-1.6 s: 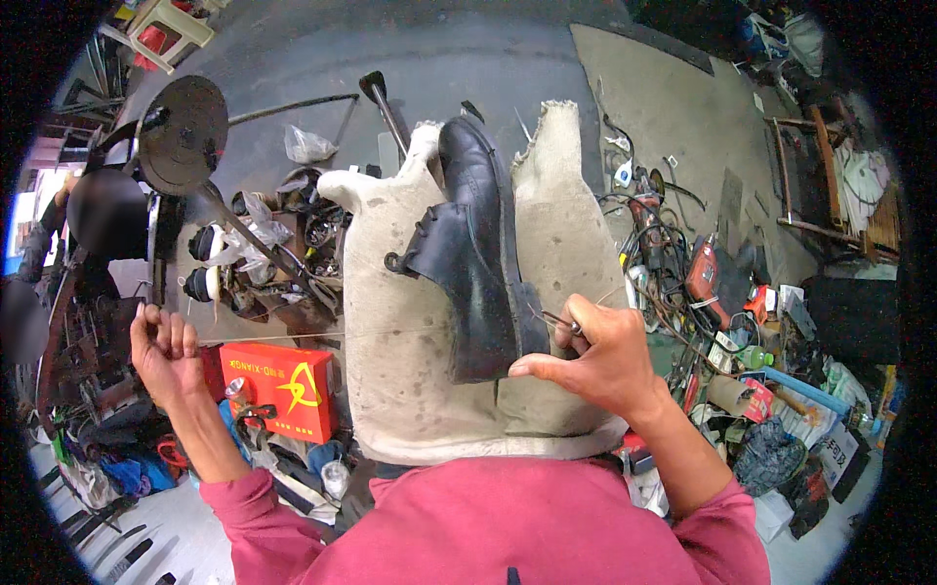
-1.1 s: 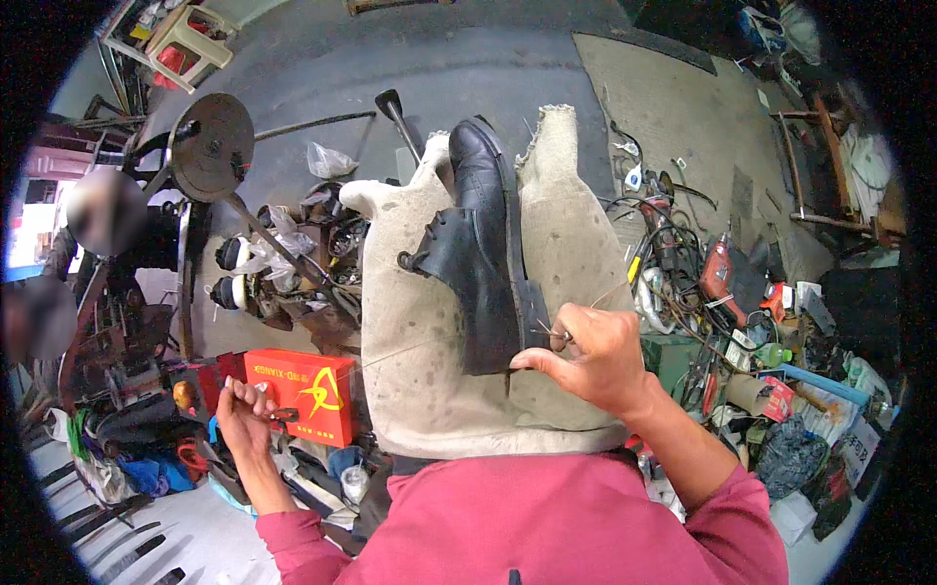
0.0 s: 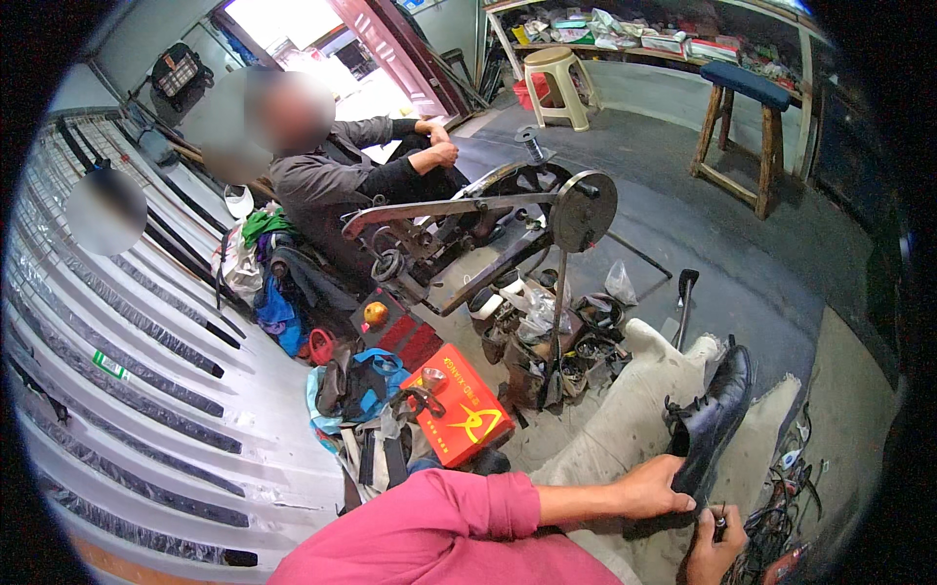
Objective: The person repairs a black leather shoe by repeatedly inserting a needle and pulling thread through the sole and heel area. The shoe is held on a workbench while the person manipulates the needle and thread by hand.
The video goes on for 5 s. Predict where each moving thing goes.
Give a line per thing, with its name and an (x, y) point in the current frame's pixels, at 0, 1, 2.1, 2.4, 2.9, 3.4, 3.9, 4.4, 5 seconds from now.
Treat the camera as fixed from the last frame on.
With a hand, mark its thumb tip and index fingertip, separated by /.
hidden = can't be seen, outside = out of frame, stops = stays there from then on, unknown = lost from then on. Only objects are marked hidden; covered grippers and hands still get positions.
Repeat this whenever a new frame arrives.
black leather shoe: (706, 431) (691, 428) (693, 426) (691, 426) (692, 422) (689, 423) (689, 426) stops
stitching awl needle: (720, 521) (697, 508) (712, 526) (770, 522) (690, 524) (678, 525) (687, 515) (685, 503) (682, 510)
thin tan thread: hidden (694, 491) (700, 500) (723, 499) (691, 493) stops
left hand: (688, 505)/(685, 485) (674, 502)/(677, 492) (678, 500)/(678, 490) (676, 497)/(679, 482) (677, 496)/(678, 489) (673, 497)/(673, 488) (669, 502)/(673, 497) (657, 502)/(663, 491) (658, 505)/(668, 485)
right hand: (707, 511)/(706, 512) (693, 535)/(705, 497) (697, 532)/(711, 508) (755, 518)/(759, 519) (681, 548)/(699, 514) (667, 557)/(683, 520) (687, 541)/(689, 514) (691, 519)/(686, 503) (687, 530)/(686, 511)

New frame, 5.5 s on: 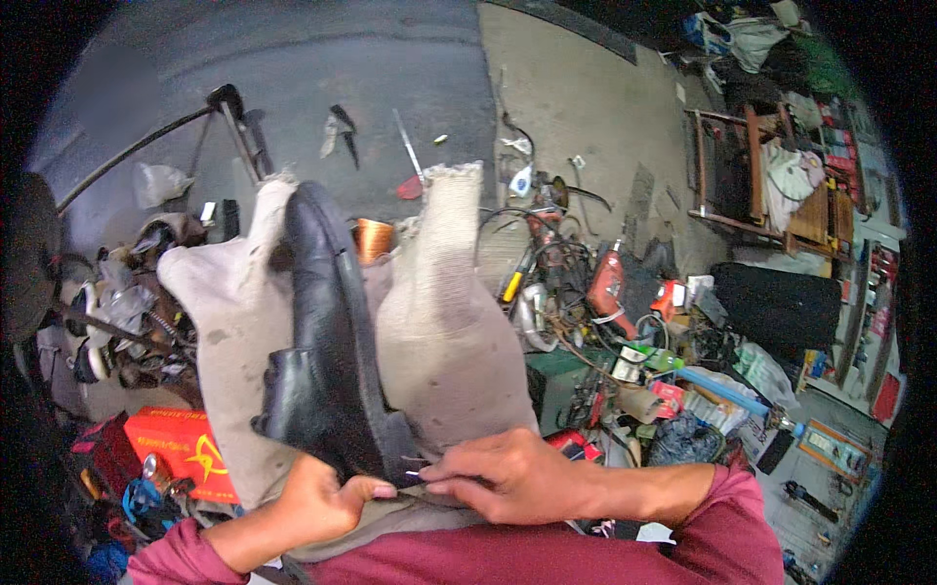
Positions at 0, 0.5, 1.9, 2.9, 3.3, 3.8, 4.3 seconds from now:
black leather shoe: (325, 351) (329, 347) (340, 393) (315, 347) (335, 419) (363, 385) (362, 386)
left hand: (385, 486)/(385, 437) (395, 480)/(397, 439) (416, 491)/(416, 480) (420, 476)/(413, 463) (197, 532)/(164, 505) (158, 560)/(162, 547) unknown
right hand: (444, 490)/(434, 479) (424, 482)/(432, 461) (450, 455)/(452, 445) (449, 459)/(464, 452) (446, 467)/(458, 463) (458, 425)/(465, 425) (454, 430)/(455, 431)

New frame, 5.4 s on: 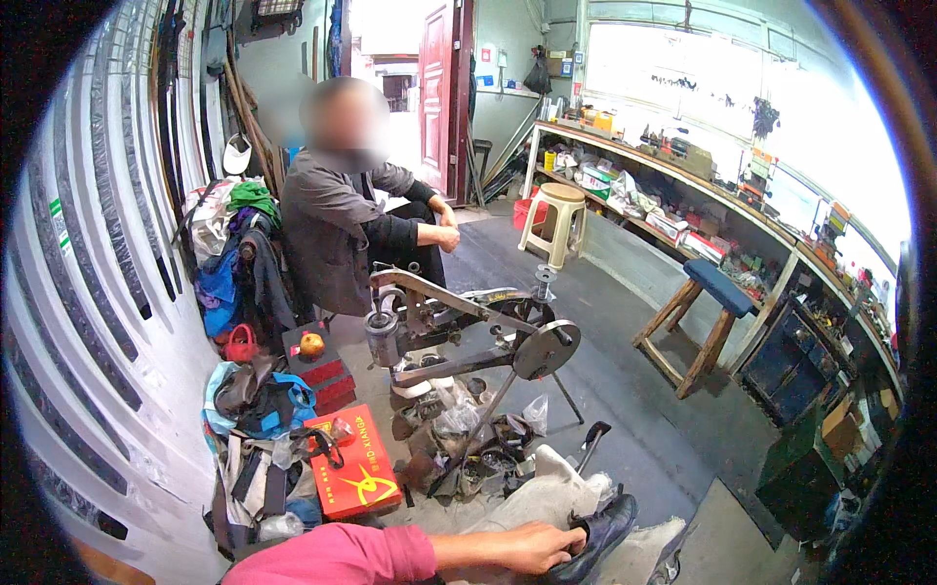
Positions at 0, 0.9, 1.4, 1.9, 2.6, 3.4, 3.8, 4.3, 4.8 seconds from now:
left hand: (567, 560)/(580, 548) (559, 560)/(554, 555) (564, 538)/(568, 553) (574, 574)/(577, 581) (564, 574)/(561, 581) (576, 581)/outside (565, 582)/outside (568, 580)/(551, 584) outside/(581, 560)

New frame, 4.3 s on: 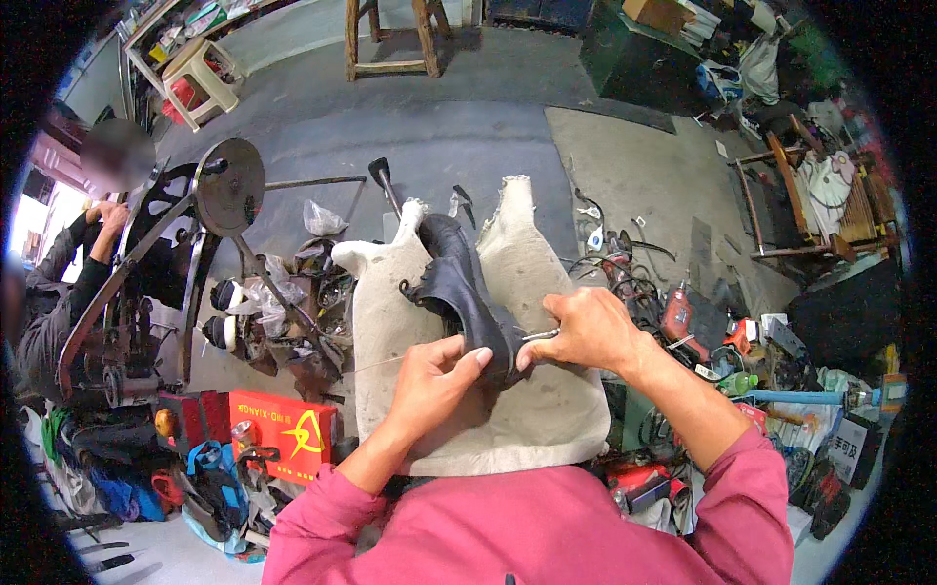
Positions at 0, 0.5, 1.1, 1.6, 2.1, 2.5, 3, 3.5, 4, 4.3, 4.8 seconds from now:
black leather shoe: (468, 297) (468, 298) (474, 296) (469, 292) (467, 309) (475, 311) (484, 311) (445, 284) (439, 273) (452, 272) (448, 275)
stitching awl needle: (540, 335) (562, 349) (585, 352) (550, 332) (553, 331) hidden hidden hidden hidden hidden (544, 336)
thin tan thread: (381, 361) (389, 362) (402, 341) stops
left hand: (485, 352)/(478, 370) (514, 375)/(474, 317) (523, 375)/(489, 318) (516, 377)/(502, 344) (375, 302)/(397, 329) (405, 303)/(412, 333) (351, 327)/(325, 309) (527, 374)/(513, 341) (524, 367)/(519, 346) (526, 344)/(523, 336) (525, 336)/(513, 322)
right hand: (526, 361)/(567, 321) (564, 365)/(546, 335) (562, 360)/(577, 369) (518, 357)/(553, 346) (512, 359)/(547, 344) (514, 356)/(543, 335) (522, 348)/(545, 333) (539, 335)/(547, 345) (544, 344)/(541, 345) (544, 347)/(535, 341) (549, 341)/(542, 338)

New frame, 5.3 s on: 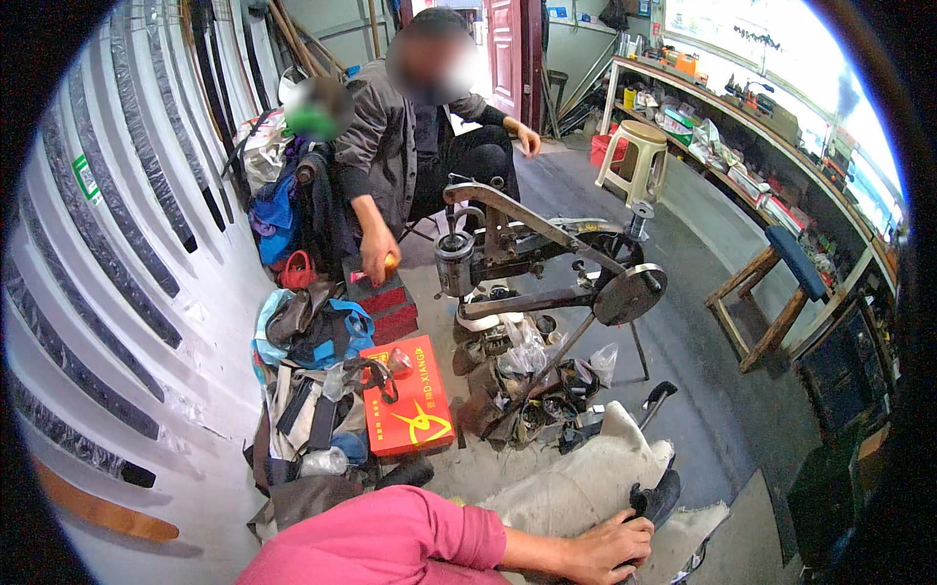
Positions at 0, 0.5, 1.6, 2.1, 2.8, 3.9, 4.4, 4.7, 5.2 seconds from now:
black leather shoe: (651, 505) (651, 507) (647, 510) (636, 526) (634, 523) (627, 528) (633, 528) stops
stitching awl needle: hidden hidden (652, 573) (638, 582) (625, 583) outside outside stops
thin tan thread: (571, 490) (571, 490) (571, 490) (569, 500) (566, 517) hidden hidden hidden hidden
left hand: (630, 575)/(633, 565) (630, 573)/(636, 562) (625, 564)/(638, 556) (605, 549)/(617, 535) (624, 465)/(609, 481) (524, 426)/(521, 435) (608, 324)/(606, 269) (618, 481)/(627, 458) (594, 581)/(601, 548)

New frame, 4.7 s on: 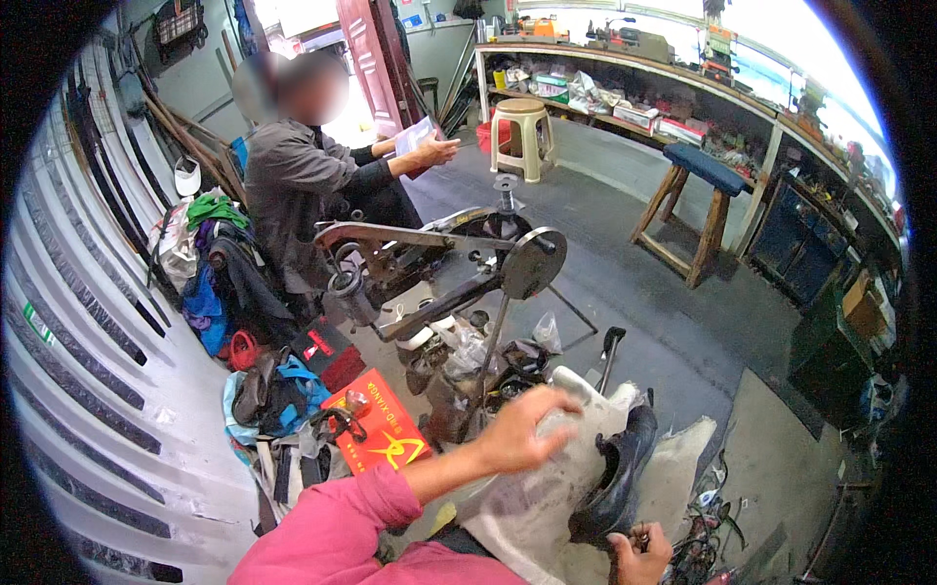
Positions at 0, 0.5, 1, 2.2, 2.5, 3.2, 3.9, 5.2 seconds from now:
stitching awl needle: (638, 541) (645, 543) (656, 540) (627, 541) (628, 539) (624, 541) (670, 547) hidden
left hand: (574, 438)/(575, 414) (603, 536)/(599, 503) (622, 527)/(612, 522) (601, 529)/(604, 519) (600, 529)/(607, 522) (596, 532)/(603, 525) (602, 526)/(601, 518) (606, 532)/(618, 523)
right hand: (614, 533)/(634, 540) (621, 535)/(634, 535) (641, 533)/(638, 536) (623, 563)/(631, 531) (628, 557)/(629, 529) (622, 561)/(626, 532) (659, 550)/(660, 559) (611, 537)/(636, 503)

